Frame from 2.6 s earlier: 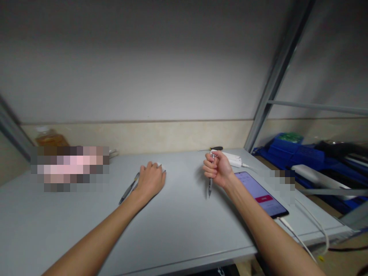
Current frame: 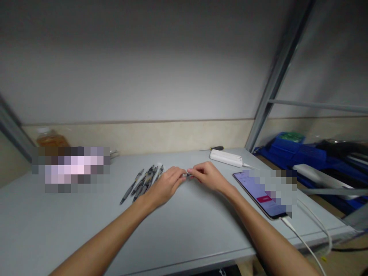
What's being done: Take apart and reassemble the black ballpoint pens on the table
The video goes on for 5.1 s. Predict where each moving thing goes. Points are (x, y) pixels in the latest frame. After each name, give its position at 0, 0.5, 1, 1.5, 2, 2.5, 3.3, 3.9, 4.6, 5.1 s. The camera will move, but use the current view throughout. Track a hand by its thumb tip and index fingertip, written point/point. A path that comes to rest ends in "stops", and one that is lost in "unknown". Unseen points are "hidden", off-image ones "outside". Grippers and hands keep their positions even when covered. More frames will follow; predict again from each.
black ballpoint pen: (183, 176) (182, 171) (187, 175) (185, 180) (184, 177) (182, 173) (181, 168) (181, 165) (179, 163) (176, 160)
left hand: (185, 179)/(187, 177) (177, 173)/(177, 171) (182, 176)/(181, 180) (183, 174)/(179, 186) (181, 174)/(177, 186) (178, 173)/(179, 173) (169, 165)/(171, 171) (169, 163)/(169, 171) (165, 158)/(160, 173) (162, 156)/(158, 171)
right hand: (187, 170)/(195, 181) (186, 176)/(191, 177) (188, 175)/(192, 179) (187, 174)/(190, 179) (190, 176)/(194, 178) (187, 174)/(189, 177) (192, 170)/(193, 171) (194, 165)/(194, 167) (199, 161)/(200, 157) (205, 157)/(205, 154)

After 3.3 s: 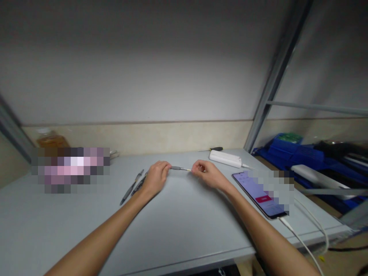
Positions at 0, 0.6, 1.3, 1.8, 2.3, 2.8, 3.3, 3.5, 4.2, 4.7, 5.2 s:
black ballpoint pen: (182, 169) (181, 165) (179, 163) (176, 160) (178, 162) (179, 165) (181, 165) (183, 164) (182, 165) stops
left hand: (169, 165)/(171, 172) (169, 163)/(169, 172) (166, 158)/(160, 173) (162, 156)/(158, 171) (164, 158)/(160, 173) (167, 159)/(162, 173) (170, 161)/(167, 174) (172, 165)/(172, 170) (172, 165)/(169, 165) (171, 165)/(169, 165) (174, 165)/(168, 171)
right hand: (192, 170)/(193, 172) (194, 165)/(194, 167) (200, 161)/(200, 158) (205, 158)/(205, 154) (201, 161)/(200, 158) (195, 166)/(194, 162) (194, 165)/(194, 163) (195, 160)/(197, 170) (195, 159)/(196, 173) (194, 161)/(195, 173) (192, 165)/(203, 175)

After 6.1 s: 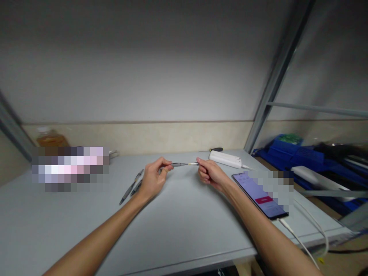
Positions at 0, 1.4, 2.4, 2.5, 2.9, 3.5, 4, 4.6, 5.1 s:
black ballpoint pen: (185, 164) (204, 169) (208, 169) (207, 169) (208, 172) (204, 168) (209, 175) (211, 173) hidden
left hand: (171, 166)/(171, 167) (182, 176)/(180, 175) (167, 173)/(166, 173) (166, 173)/(165, 172) (165, 173)/(164, 171) (160, 173)/(160, 169) stops
right hand: (197, 157)/(206, 170) (202, 155)/(204, 146) (204, 153)/(205, 145) (203, 153)/(204, 145) (204, 153)/(204, 146) (198, 163)/(196, 157) (207, 174)/(207, 168) (216, 175)/(210, 169) (216, 175)/(211, 170)

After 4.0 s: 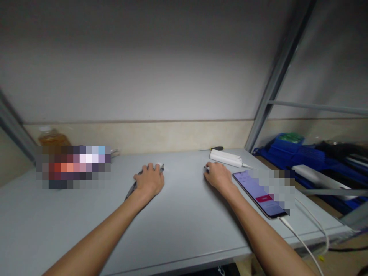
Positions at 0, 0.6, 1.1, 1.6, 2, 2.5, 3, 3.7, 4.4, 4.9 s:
black ballpoint pen: hidden hidden hidden hidden (162, 173) (181, 178) (182, 172) (181, 173) (182, 167) (184, 170)
left hand: (161, 172)/(158, 169) (160, 172)/(158, 167) (161, 173)/(160, 168) (160, 173)/(159, 169) (162, 173)/(160, 172) (180, 178)/(178, 178) (178, 173)/(174, 175) (175, 173)/(171, 178) (171, 168)/(174, 172) (170, 170)/(174, 174)
right hand: (207, 172)/(207, 167) (216, 174)/(210, 167) (216, 173)/(211, 169) (217, 173)/(212, 170) (212, 172)/(210, 168) (187, 179)/(181, 173) (190, 172)/(186, 173) (188, 174)/(189, 181) (190, 169)/(186, 170) (190, 171)/(190, 174)

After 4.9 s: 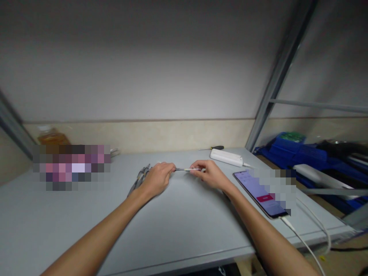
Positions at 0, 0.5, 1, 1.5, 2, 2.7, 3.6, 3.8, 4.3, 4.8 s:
black ballpoint pen: (185, 169) (183, 169) (183, 170) (185, 162) (184, 160) (181, 158) (178, 157) (178, 156) (182, 162) (182, 165)
left hand: (170, 170)/(175, 174) (171, 170)/(175, 174) (174, 170)/(177, 173) (174, 166)/(174, 164) (174, 165)/(172, 160) (165, 157)/(165, 166) (163, 156)/(164, 164) (163, 156)/(164, 164) (168, 160)/(168, 169) (169, 163)/(170, 163)
right hand: (190, 171)/(191, 174) (191, 169)/(192, 174) (192, 173)/(190, 170) (198, 163)/(196, 160) (198, 162)/(197, 158) (200, 157)/(199, 154) (204, 156)/(203, 153) (204, 155)/(203, 153) (196, 164)/(195, 160) (194, 157)/(196, 176)

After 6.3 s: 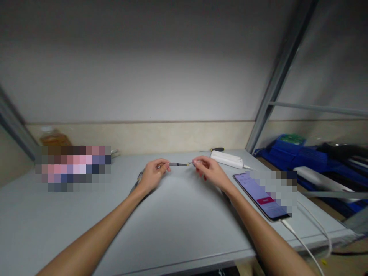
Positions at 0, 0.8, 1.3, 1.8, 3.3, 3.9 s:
black ballpoint pen: (180, 164) (184, 166) (182, 165) (184, 165) (205, 170) (207, 169)
left hand: (169, 164)/(170, 166) (170, 166)/(173, 166) (172, 165)/(172, 172) (172, 166)/(174, 172) (166, 173)/(167, 171) (161, 174)/(165, 171)
right hand: (194, 163)/(193, 166) (196, 160)/(199, 173) (196, 160)/(195, 163) (198, 158)/(198, 164) (204, 153)/(204, 148) (205, 152)/(206, 145)

